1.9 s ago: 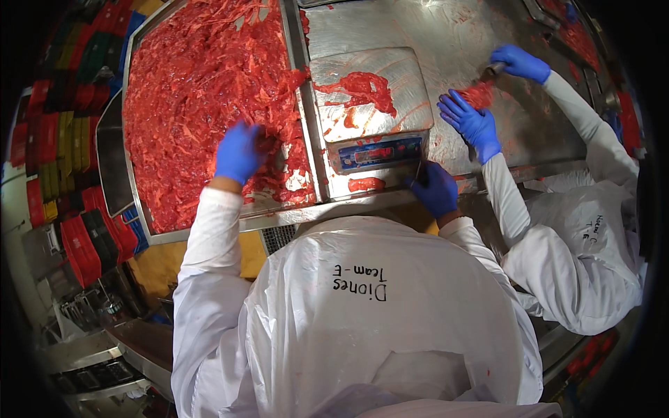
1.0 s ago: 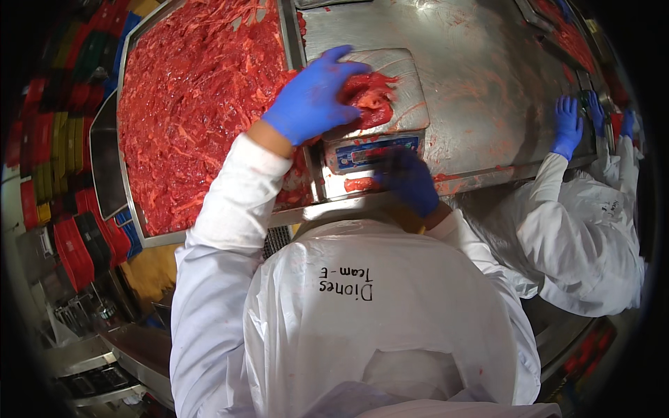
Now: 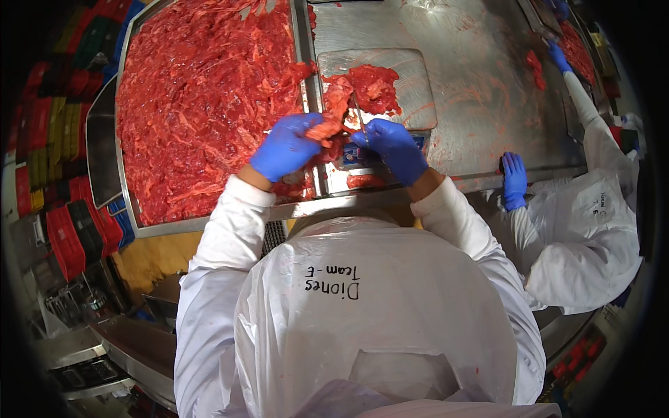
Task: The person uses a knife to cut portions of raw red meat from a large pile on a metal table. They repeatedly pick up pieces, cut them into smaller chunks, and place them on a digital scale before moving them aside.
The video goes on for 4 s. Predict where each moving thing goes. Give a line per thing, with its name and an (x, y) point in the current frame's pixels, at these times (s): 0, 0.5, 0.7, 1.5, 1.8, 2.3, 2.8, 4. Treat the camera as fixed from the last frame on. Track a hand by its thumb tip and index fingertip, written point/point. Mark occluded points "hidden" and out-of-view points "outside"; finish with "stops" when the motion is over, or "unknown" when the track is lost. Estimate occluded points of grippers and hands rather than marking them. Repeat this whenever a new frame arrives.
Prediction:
metal scissors: (361, 121) (346, 132) (340, 127) (364, 146) (365, 111) (386, 152) (374, 140) (343, 149)
left hand: (316, 145)/(326, 126) (317, 130)/(317, 115) (321, 140)/(328, 132) (284, 140)/(286, 139) (278, 163)/(286, 157) (300, 208)/(300, 199) (348, 132)/(347, 125) (306, 163)/(306, 152)
right hand: (355, 134)/(362, 144) (353, 133)/(343, 149) (337, 129)/(337, 141) (384, 160)/(373, 168) (370, 123)/(364, 132) (399, 170)/(385, 172) (375, 166)/(370, 154) (344, 168)/(353, 167)

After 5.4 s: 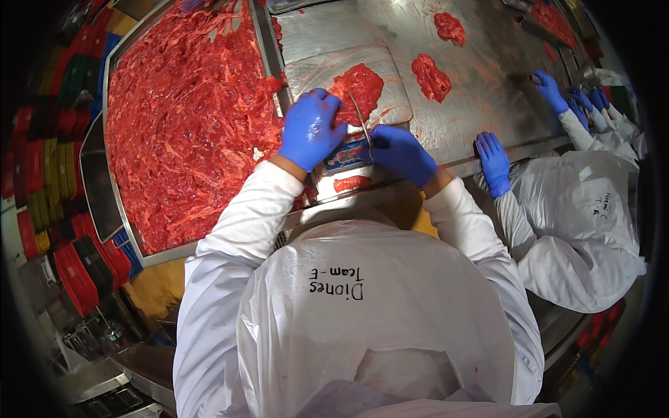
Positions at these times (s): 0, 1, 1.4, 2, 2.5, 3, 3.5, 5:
metal scissors: (364, 125) (383, 131) (334, 125) (371, 143) (320, 108) (361, 141) (329, 109) (392, 100)
raw red meat portion: (356, 92) (335, 92) (323, 93) (333, 95) (314, 87) (335, 96) (328, 87) (337, 80)
left hand: (339, 125)/(333, 107) (306, 114)/(301, 110) (315, 136)/(319, 126) (296, 127)/(305, 112) (311, 146)/(329, 132) (324, 149)/(331, 140) (330, 182)/(334, 177) (276, 158)/(273, 145)
right hand: (369, 149)/(374, 144) (387, 140)/(381, 147) (333, 129)/(338, 139) (387, 148)/(377, 160) (313, 104)/(327, 116) (366, 158)/(364, 164) (322, 117)/(334, 128) (405, 116)/(382, 118)

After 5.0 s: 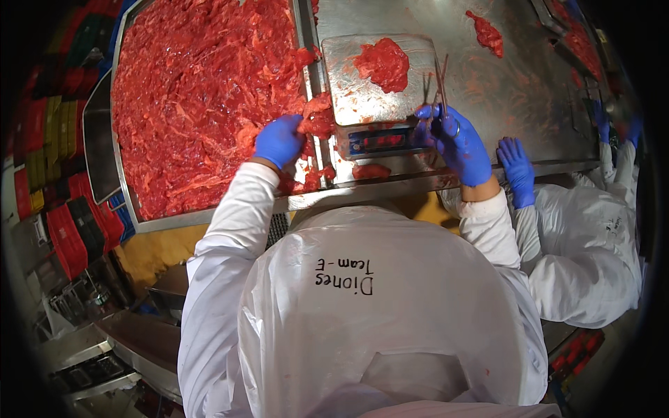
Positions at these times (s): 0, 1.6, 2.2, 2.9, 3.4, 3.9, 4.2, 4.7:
metal scissors: (437, 96) (414, 83) (397, 113) (456, 129) (445, 120) (407, 157) (402, 135) (392, 123)
small strip of red meat: hidden hidden hidden hidden (351, 104) (370, 93) (381, 95) (393, 92)
left hand: (295, 132)/(293, 118) (369, 98)/(385, 75) (279, 186)/(288, 180) (283, 188)/(283, 179) (350, 102)/(360, 92) (331, 88)/(338, 73) (356, 106)/(353, 100) (368, 105)/(365, 98)
right hand: (448, 116)/(422, 112) (401, 110)/(397, 96) (381, 147)/(389, 124) (436, 156)/(440, 141) (431, 143)/(432, 130) (401, 177)/(399, 165) (396, 161)/(392, 154) (389, 146)/(382, 143)

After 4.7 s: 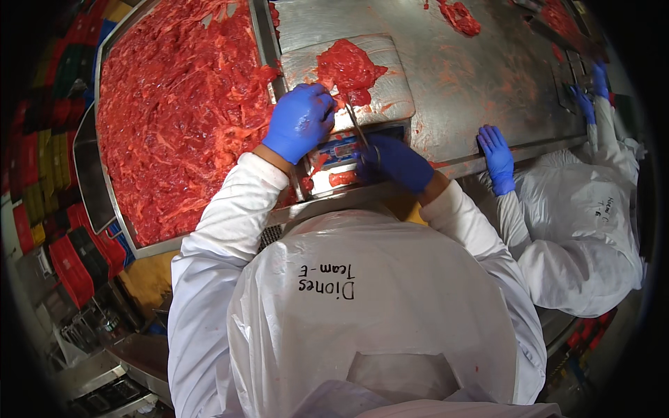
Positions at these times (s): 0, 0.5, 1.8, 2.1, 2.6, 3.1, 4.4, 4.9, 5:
metal scissors: (359, 129) (317, 143) (429, 102) (438, 136) (419, 132) (412, 105) (316, 176) (369, 131) (371, 118)
left hand: (332, 114)/(329, 108) (276, 159)/(274, 146) (337, 115)/(345, 87) (276, 145)/(273, 139) (303, 111)/(300, 94) (336, 130)/(332, 123) (274, 161)/(271, 156) (270, 115)/(255, 89) (309, 101)/(316, 65)
right hand: (358, 153)/(352, 150) (331, 174)/(320, 126) (416, 117)/(429, 104) (422, 149)/(427, 140) (403, 153)/(409, 141) (382, 99)/(412, 69) (329, 206)/(331, 203) (353, 172)/(349, 159) (353, 164)/(349, 140)

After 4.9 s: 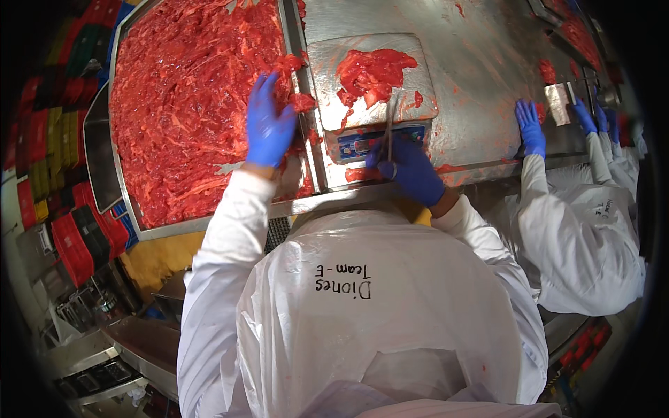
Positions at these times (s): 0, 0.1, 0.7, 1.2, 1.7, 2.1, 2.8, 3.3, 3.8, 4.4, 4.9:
metal scissors: (390, 127) (395, 114) (297, 142) (442, 94) (432, 144) (428, 147) (424, 142) (375, 131) (361, 113) (371, 120) (334, 117)
raw red meat portion: hidden hidden hidden hidden (374, 88) (372, 82) (372, 82) (361, 87) stops
left hand: (290, 104)/(277, 77) (331, 93)/(341, 57) (279, 108)/(277, 93) (271, 150)/(270, 139) (351, 102)/(354, 81) (283, 134)/(278, 126) (306, 96)/(292, 66) (309, 120)/(308, 112) (330, 139)/(329, 134) (311, 123)/(311, 114) (324, 163)/(325, 150)
right hand: (372, 167)/(368, 154) (374, 159)/(370, 134) (308, 177)/(306, 122) (431, 97)/(443, 90) (416, 153)/(430, 135) (413, 156)/(431, 136) (406, 154)/(414, 139) (371, 158)/(369, 162) (356, 121)/(359, 128) (365, 133)/(367, 133) (330, 134)/(338, 144)

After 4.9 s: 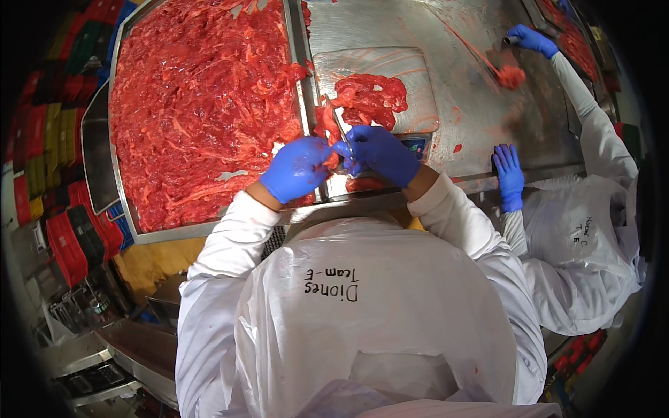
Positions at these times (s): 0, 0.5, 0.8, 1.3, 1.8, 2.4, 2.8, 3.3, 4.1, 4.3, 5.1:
metal scissors: (341, 127) (348, 148) (335, 104) (326, 116) (364, 145) (420, 117) (373, 141) (381, 145) (372, 110) (365, 141) (329, 116)
raw red meat portion: (369, 98) (368, 99) (366, 91) (358, 90) (365, 97) (378, 97) (378, 97) (378, 98) (386, 91) stops
fatty strip of red meat: hidden hidden hidden hidden hidden (299, 120) (333, 114) (325, 128) (323, 142) (328, 133) (324, 130)
left hand: (328, 171)/(330, 160) (283, 150)/(287, 148) (312, 171)/(319, 158) (314, 179)/(314, 170) (257, 148)/(262, 143) (266, 124)/(281, 111) (308, 110)/(318, 110) (291, 102)/(301, 107) (281, 164)/(284, 166) (283, 162)/(286, 160) (322, 182)/(321, 178)
right hand: (337, 144)/(343, 154) (363, 168)/(362, 180) (334, 111)/(335, 129) (315, 123)/(325, 138) (364, 160)/(365, 159) (408, 142)/(391, 137) (369, 168)/(366, 156) (381, 173)/(378, 170) (369, 130)/(369, 137) (371, 171)/(369, 164) (321, 122)/(329, 138)

